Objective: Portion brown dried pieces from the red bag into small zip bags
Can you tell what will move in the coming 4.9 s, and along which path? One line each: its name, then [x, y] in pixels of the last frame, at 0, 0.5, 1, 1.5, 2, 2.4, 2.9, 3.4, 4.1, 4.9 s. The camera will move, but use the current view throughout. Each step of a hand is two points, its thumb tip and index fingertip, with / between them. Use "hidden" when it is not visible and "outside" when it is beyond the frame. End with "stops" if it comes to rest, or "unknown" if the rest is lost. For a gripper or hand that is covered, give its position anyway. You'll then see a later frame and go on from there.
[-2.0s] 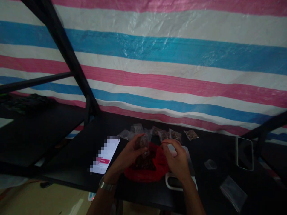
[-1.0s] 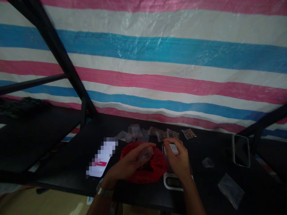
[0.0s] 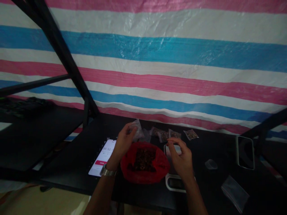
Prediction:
small clear zip bag: [163, 136] [163, 136] [163, 135] [163, 135] [152, 136] [152, 141] [153, 142] [156, 144] [145, 142] [145, 145]
left hand: [137, 127]/[136, 124] [134, 137]/[140, 132] [135, 130]/[140, 125] [139, 135]/[145, 134] [152, 137]/[154, 135] [151, 141]/[150, 145] [154, 141]/[155, 147] [155, 147]/[152, 152] [144, 134]/[150, 138] [153, 146]/[151, 140]
right hand: [170, 141]/[167, 141] [170, 141]/[168, 140] [163, 136]/[163, 135] [164, 138]/[162, 133] [154, 136]/[155, 135] [153, 143]/[159, 140] [154, 143]/[158, 143] [161, 141]/[163, 144] [155, 146]/[153, 147] [170, 143]/[167, 145]

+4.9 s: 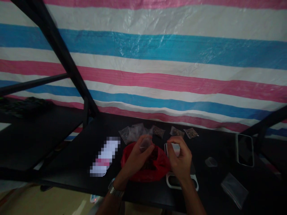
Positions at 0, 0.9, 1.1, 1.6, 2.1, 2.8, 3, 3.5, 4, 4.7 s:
small clear zip bag: [146, 143] [139, 133] [139, 127] [137, 130] stops
small clear zip bag: [177, 133] [177, 133] [177, 130] [181, 130] [157, 136] [148, 138] [153, 137] [155, 137] [154, 137] [158, 138]
left hand: [154, 145]/[152, 138] [144, 139]/[138, 128] [142, 132]/[136, 120] [139, 135]/[143, 130] [157, 140]/[155, 143] [150, 140]/[148, 143] [152, 139]/[153, 144] [152, 142]/[152, 145] [152, 139]/[151, 143] [155, 140]/[153, 144]
right hand: [170, 142]/[167, 143] [178, 130]/[177, 129] [171, 133]/[172, 131] [176, 132]/[175, 134] [158, 144]/[156, 145] [152, 146]/[149, 141] [153, 145]/[150, 141] [156, 144]/[152, 145] [154, 144]/[151, 143] [158, 144]/[154, 142]

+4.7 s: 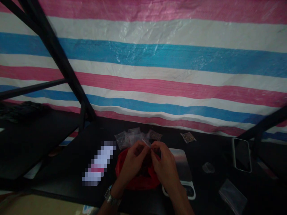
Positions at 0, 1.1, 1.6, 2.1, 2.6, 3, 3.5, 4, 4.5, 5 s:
small clear zip bag: [148, 146] [146, 145] [136, 148] [136, 154] [138, 154] [138, 151] [134, 146] [137, 139] [143, 139] [143, 139]
small clear zip bag: [155, 136] [155, 136] [155, 136] [155, 136] [155, 136] [155, 136] [155, 136] [155, 136] [158, 134] [150, 144]
left hand: [150, 145]/[148, 149] [140, 139]/[142, 147] [137, 143]/[136, 136] [142, 158]/[142, 140] [146, 161]/[147, 141] [144, 159]/[144, 139] [136, 140]/[137, 132] [117, 137]/[122, 135] [125, 140]/[129, 139] [142, 142]/[144, 146]
right hand: [153, 150]/[150, 147] [152, 149]/[150, 147] [148, 154]/[144, 151] [158, 149]/[153, 147] [159, 149]/[153, 147] [159, 148]/[154, 147] [146, 147]/[150, 138] [153, 137]/[153, 134] [162, 136]/[162, 134] [159, 145]/[158, 141]

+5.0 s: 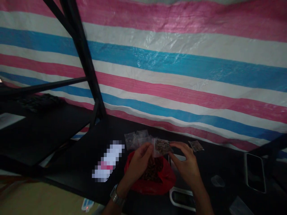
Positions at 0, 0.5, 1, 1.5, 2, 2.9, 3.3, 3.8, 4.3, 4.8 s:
small clear zip bag: [162, 148] [155, 153] [153, 152] [160, 154] [146, 151] [151, 156] [148, 157] [149, 160] [145, 155] [143, 157]
left hand: [155, 145]/[155, 149] [157, 149]/[152, 155] [155, 151]/[151, 156] [160, 155]/[155, 161] [148, 142]/[147, 140] [158, 161]/[158, 149] [158, 158]/[156, 156] [158, 159]/[157, 157] [156, 160]/[152, 155] [146, 165]/[147, 149]
right hand: [171, 150]/[170, 145] [156, 154]/[154, 151] [154, 154]/[153, 150] [166, 150]/[166, 147] [160, 156]/[155, 153] [172, 151]/[167, 153] [171, 149]/[166, 151] [173, 150]/[167, 152] [174, 151]/[168, 153] [154, 160]/[152, 149]

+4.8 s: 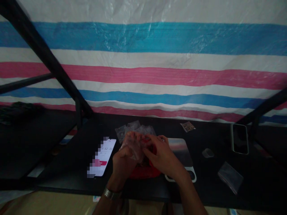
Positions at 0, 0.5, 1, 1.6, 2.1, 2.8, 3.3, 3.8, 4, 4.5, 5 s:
small clear zip bag: [134, 147] [140, 140] [139, 138] [144, 136] [156, 128] stops
small clear zip bag: [188, 127] [188, 127] [188, 127] [188, 127] [188, 127] [188, 127] [188, 127] [187, 126] [186, 126] [180, 118] [144, 146]
red plastic bag of dried pieces: [143, 161] [143, 161] [143, 161] [143, 161] [143, 159] [144, 168] [150, 166] [146, 168] stops
left hand: [133, 154]/[133, 139] [133, 132]/[137, 128] [128, 132]/[128, 126] [133, 136]/[133, 135] [130, 145]/[123, 142] [120, 154]/[118, 145] [131, 159]/[134, 144] [132, 178]/[139, 174] [135, 183]/[142, 186] [136, 171]/[139, 173] [144, 156]/[144, 156]
right hand: [144, 148]/[141, 138] [151, 142]/[147, 131] [147, 143]/[145, 130] [153, 137]/[152, 127] [155, 141]/[152, 135] [169, 148]/[161, 151] [168, 156]/[162, 159] [192, 130]/[189, 128] [184, 130]/[184, 127] [181, 129]/[178, 127] [148, 158]/[146, 161]

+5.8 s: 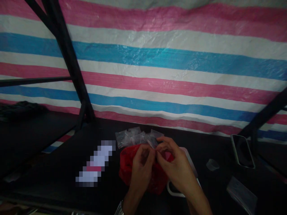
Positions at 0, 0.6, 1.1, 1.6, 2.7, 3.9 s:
small clear zip bag: [153, 144] [151, 147] [151, 141] [147, 150] [150, 151] [130, 131]
left hand: [154, 147]/[153, 154] [153, 150]/[150, 154] [149, 150]/[151, 155] [147, 142]/[146, 142] [154, 158]/[150, 139] [127, 134]/[127, 133]
right hand: [156, 152]/[154, 141] [156, 154]/[157, 145] [159, 146]/[159, 139] [153, 151]/[148, 149] [166, 156]/[162, 158] unknown

